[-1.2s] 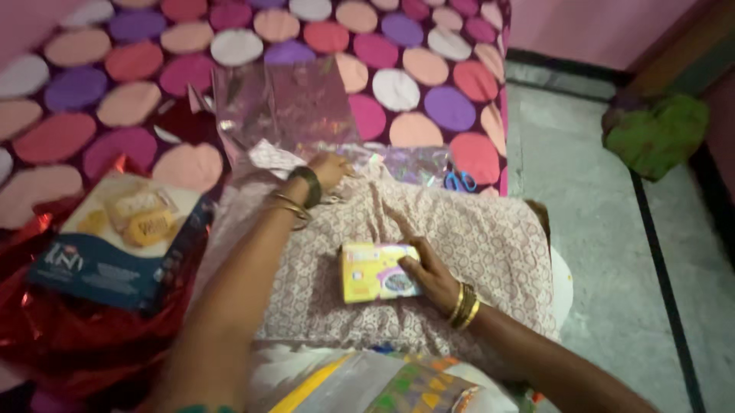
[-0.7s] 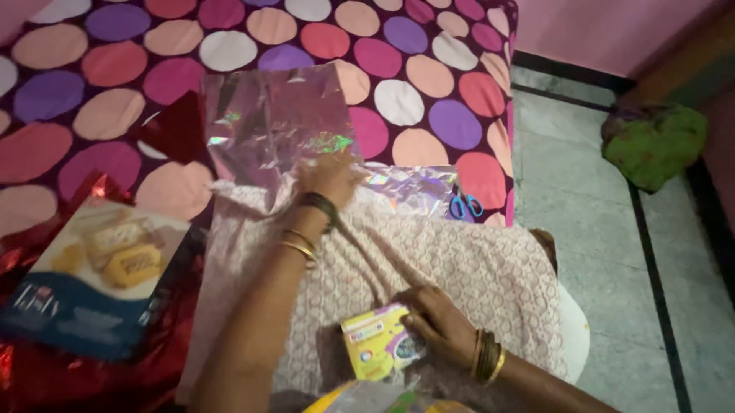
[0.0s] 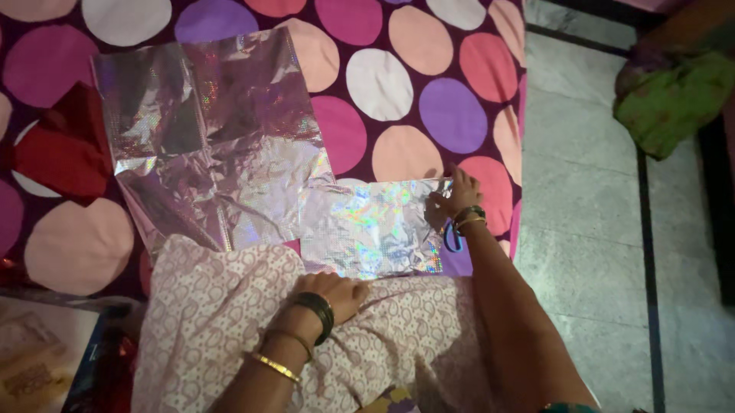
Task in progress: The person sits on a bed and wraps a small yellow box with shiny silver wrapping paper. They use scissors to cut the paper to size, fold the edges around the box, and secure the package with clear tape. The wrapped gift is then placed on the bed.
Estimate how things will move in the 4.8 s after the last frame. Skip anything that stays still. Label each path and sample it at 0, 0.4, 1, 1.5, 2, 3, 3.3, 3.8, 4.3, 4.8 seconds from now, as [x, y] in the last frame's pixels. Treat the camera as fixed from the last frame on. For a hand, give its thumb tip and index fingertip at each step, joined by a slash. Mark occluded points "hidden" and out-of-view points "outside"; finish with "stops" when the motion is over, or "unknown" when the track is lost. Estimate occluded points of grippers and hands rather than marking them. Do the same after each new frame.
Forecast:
small yellow box: [390, 404] [390, 404] [390, 404] [366, 409] [410, 338] [305, 334] [299, 340] [292, 345] [305, 345] [302, 363]
small silver wrapping paper sheet: [373, 227] [383, 224] outside [334, 328] [297, 360] outside stops
white and pink patterned cloth: [333, 333] outside stops
left hand: [363, 286]/[346, 298] [362, 279]/[347, 284] [283, 289]/[262, 250] [223, 300]/[217, 292] [224, 352]/[206, 324] outside/[219, 410] outside/[254, 376] outside/[263, 375] outside/[271, 387] outside/[267, 395]
right hand: [433, 199]/[453, 169] [429, 176]/[430, 173] [619, 368]/[645, 364] outside outside/[392, 404] [318, 400]/[319, 366] outside/[310, 377] [301, 391]/[299, 362] [320, 372]/[329, 375] outside/[288, 391]

